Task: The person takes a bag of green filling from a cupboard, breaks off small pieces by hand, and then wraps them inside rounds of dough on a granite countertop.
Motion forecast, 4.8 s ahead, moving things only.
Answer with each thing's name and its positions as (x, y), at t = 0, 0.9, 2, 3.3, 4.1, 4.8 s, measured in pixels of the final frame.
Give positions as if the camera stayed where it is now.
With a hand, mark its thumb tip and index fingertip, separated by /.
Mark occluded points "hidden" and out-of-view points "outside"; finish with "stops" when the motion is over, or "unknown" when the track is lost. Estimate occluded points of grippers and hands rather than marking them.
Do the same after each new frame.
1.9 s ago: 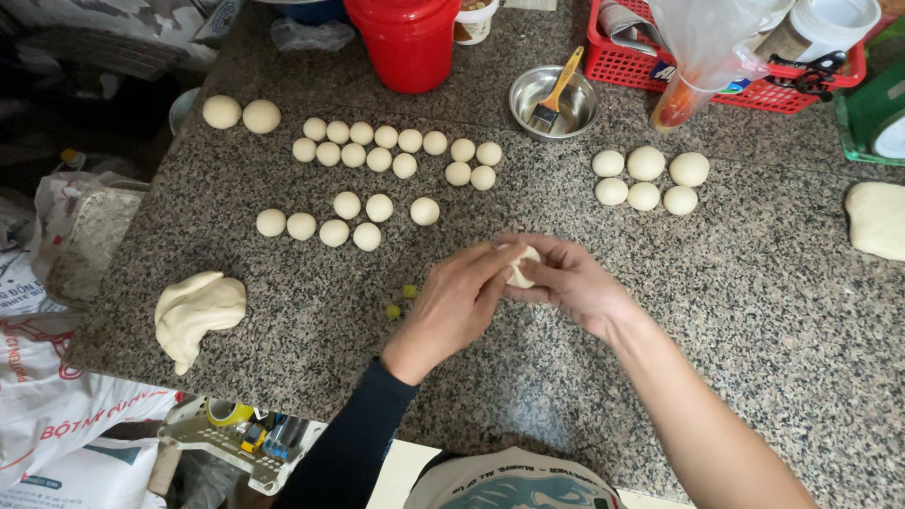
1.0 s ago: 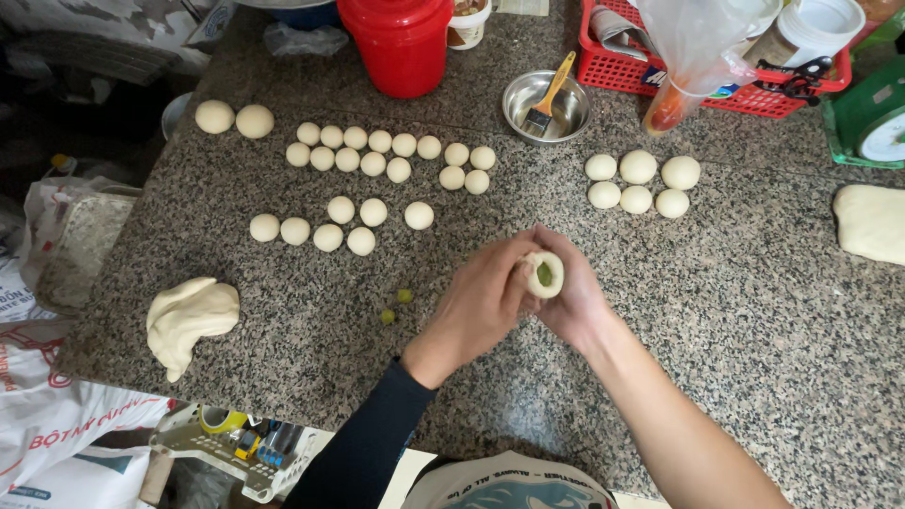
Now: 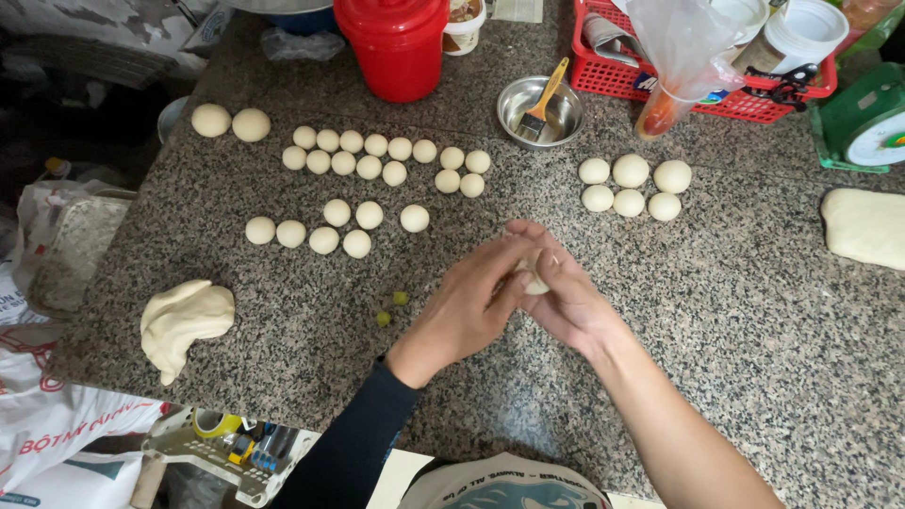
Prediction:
dough ball with green filling: (534, 274) (538, 268) (530, 265) (532, 258) (526, 264) (483, 260)
left hand: (532, 283)/(528, 249) (527, 275)/(525, 266) (528, 276)/(516, 262) (529, 276)/(522, 246) (525, 266)/(521, 259) (465, 245)/(472, 224)
right hand: (551, 253)/(510, 226) (559, 214)/(518, 232) (543, 210)/(521, 205) (549, 200)/(516, 203) (533, 222)/(503, 222) (507, 254)/(492, 231)

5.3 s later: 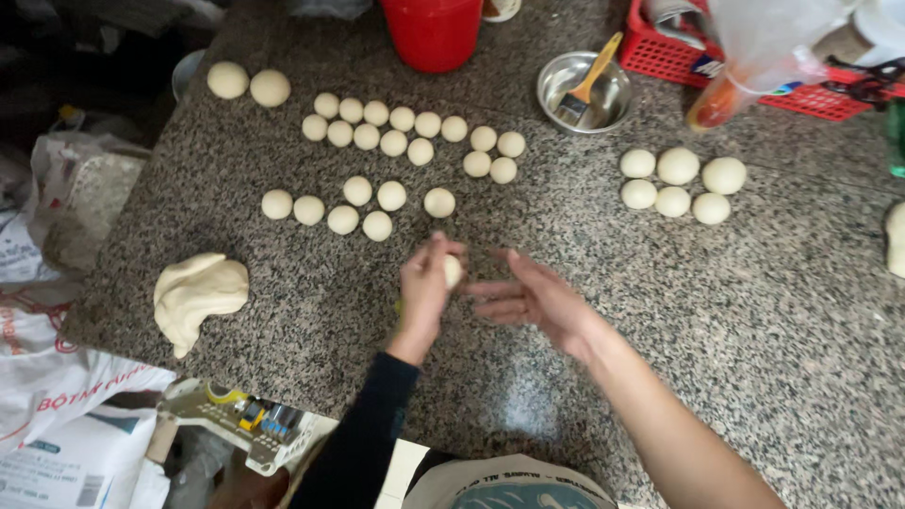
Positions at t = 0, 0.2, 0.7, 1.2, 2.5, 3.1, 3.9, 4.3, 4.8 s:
dough ball with green filling: (450, 270) (404, 245) (456, 245) stops
small dough ball: (277, 204) (277, 204) (277, 204) (261, 220) (601, 381) (562, 352) (535, 308) (537, 304) (564, 329)
green filling piece: (412, 294) (412, 294) (412, 294) (412, 294) (412, 294) (412, 294) (434, 293) (442, 293) hidden
left hand: (447, 242)/(462, 246) (423, 244)/(412, 220) (388, 242)/(373, 214) (299, 243)/(299, 207) (500, 208)/(517, 230) (505, 214)/(508, 247) (439, 264)/(435, 246) (454, 291)/(441, 294) (530, 294)/(542, 249)
right hand: (516, 257)/(488, 257) (516, 252)/(495, 248) (512, 252)/(498, 250) (497, 249)/(481, 249) (527, 262)/(531, 254) (516, 274)/(525, 267) (533, 264)/(525, 250) (539, 262)/(526, 252) (542, 274)/(522, 256)

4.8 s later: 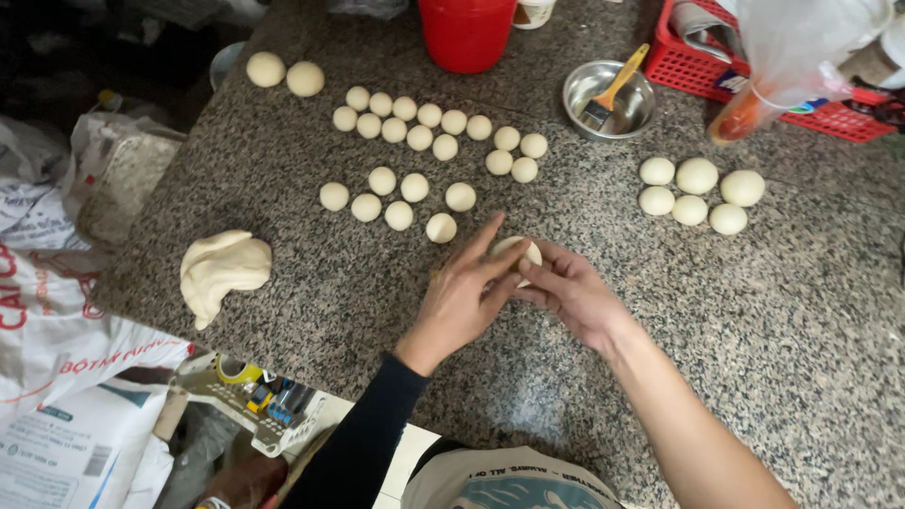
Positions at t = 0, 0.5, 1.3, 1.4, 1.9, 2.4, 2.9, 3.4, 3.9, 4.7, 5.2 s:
small dough ball: (519, 259) (533, 263) (531, 258) (532, 272) (539, 265) (568, 270) (570, 264) (567, 270) (569, 261) stops
left hand: (514, 280)/(526, 239) (519, 268)/(528, 235) (525, 273)/(527, 241) (522, 269)/(531, 248) (530, 264)/(538, 240) (549, 264)/(553, 255) (562, 281)/(554, 252) (562, 270)/(553, 257) (558, 267)/(561, 250) (563, 260)/(549, 251) (566, 255)/(558, 246)
right hand: (526, 262)/(509, 247) (524, 264)/(513, 241) (531, 256)/(518, 236) (534, 271)/(522, 254) (538, 260)/(519, 238) (573, 209)/(537, 240) (574, 218)/(543, 227) (576, 230)/(540, 212) (609, 219)/(541, 217) (590, 202)/(558, 196) (577, 210)/(543, 208)

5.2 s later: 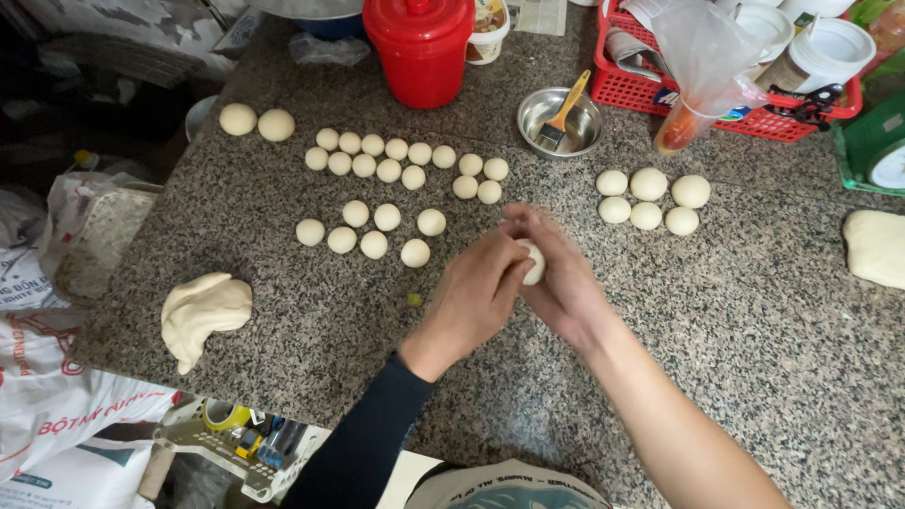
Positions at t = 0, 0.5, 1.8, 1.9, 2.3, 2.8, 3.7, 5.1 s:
small dough ball: (530, 263) (524, 260) (445, 254) (431, 258) (460, 231) stops
small dough ball: (310, 232) (310, 232) (310, 232) (310, 232) (280, 270) (328, 261) (499, 242) (483, 259)
left hand: (531, 260)/(523, 253) (519, 253)/(511, 246) (459, 270)/(453, 229) (445, 267)/(431, 234) (314, 283)/(299, 243) (398, 288)/(380, 253) (480, 204)/(498, 238) (433, 294)/(421, 286)
right hand: (540, 219)/(508, 221) (546, 218)/(506, 218) (515, 263)/(492, 270) (510, 263)/(489, 271) (464, 272)/(447, 278) (448, 279)/(447, 267) (503, 260)/(509, 253) (512, 259)/(497, 264)

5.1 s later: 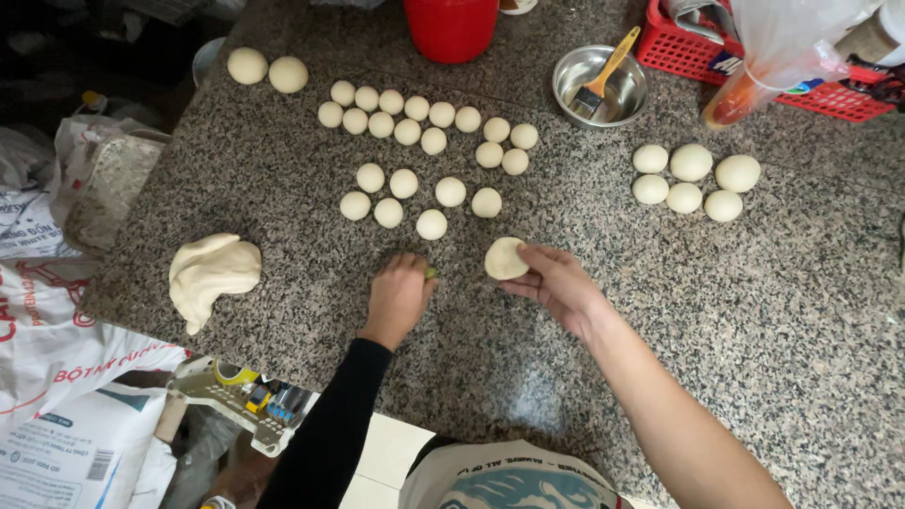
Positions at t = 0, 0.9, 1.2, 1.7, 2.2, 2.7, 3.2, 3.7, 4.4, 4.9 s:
small dough ball: (506, 259) (503, 260) (512, 252) (518, 263) (526, 272) (528, 250) (562, 263) (565, 260) (557, 263) (554, 258)
green filling piece: (430, 273) (504, 260) (516, 253) (521, 251) (528, 249) (534, 248) (567, 263) hidden hidden hidden
left hand: (439, 277)/(427, 268) (492, 267)/(494, 234) (505, 278)/(492, 222) (512, 285)/(519, 232) (516, 281)/(523, 246) (519, 256)/(519, 240) (551, 256)/(548, 236) (560, 267)/(557, 242) (550, 272)/(545, 255) (547, 267)/(542, 259)
right hand: (524, 245)/(508, 249) (509, 260)/(497, 245) (528, 253)/(518, 226) (518, 261)/(506, 243) (522, 267)/(506, 244) (549, 228)/(517, 227) (560, 212)/(535, 226) (579, 223)/(535, 210) (570, 229)/(527, 216) (567, 210)/(520, 212)

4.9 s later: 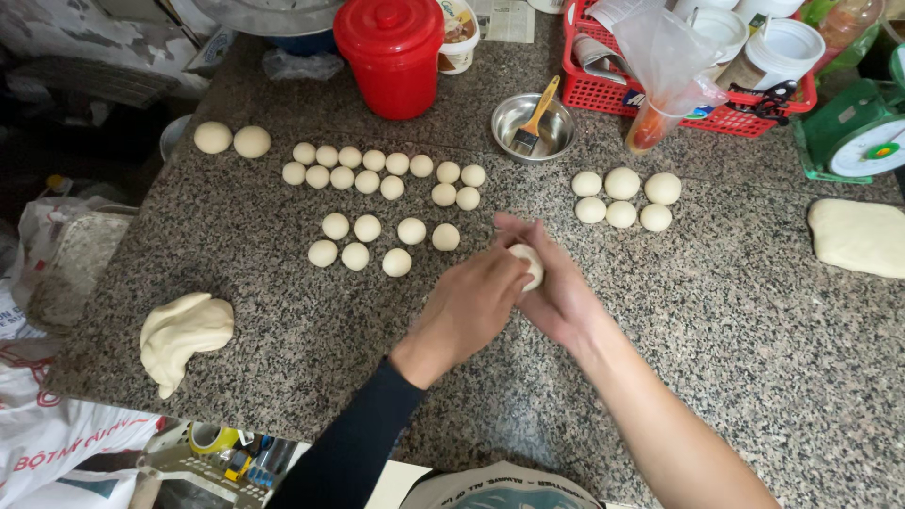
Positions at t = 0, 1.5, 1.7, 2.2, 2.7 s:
small dough ball: (526, 266) (526, 262) (523, 259) (474, 261) (403, 279)
left hand: (525, 277)/(522, 270) (518, 259)/(515, 244) (520, 245)/(512, 243) (469, 252)/(464, 218) (406, 258)/(409, 252)
right hand: (544, 224)/(500, 228) (541, 216)/(513, 220) (530, 217)/(509, 207) (491, 258)/(479, 239) (484, 261)/(471, 256)

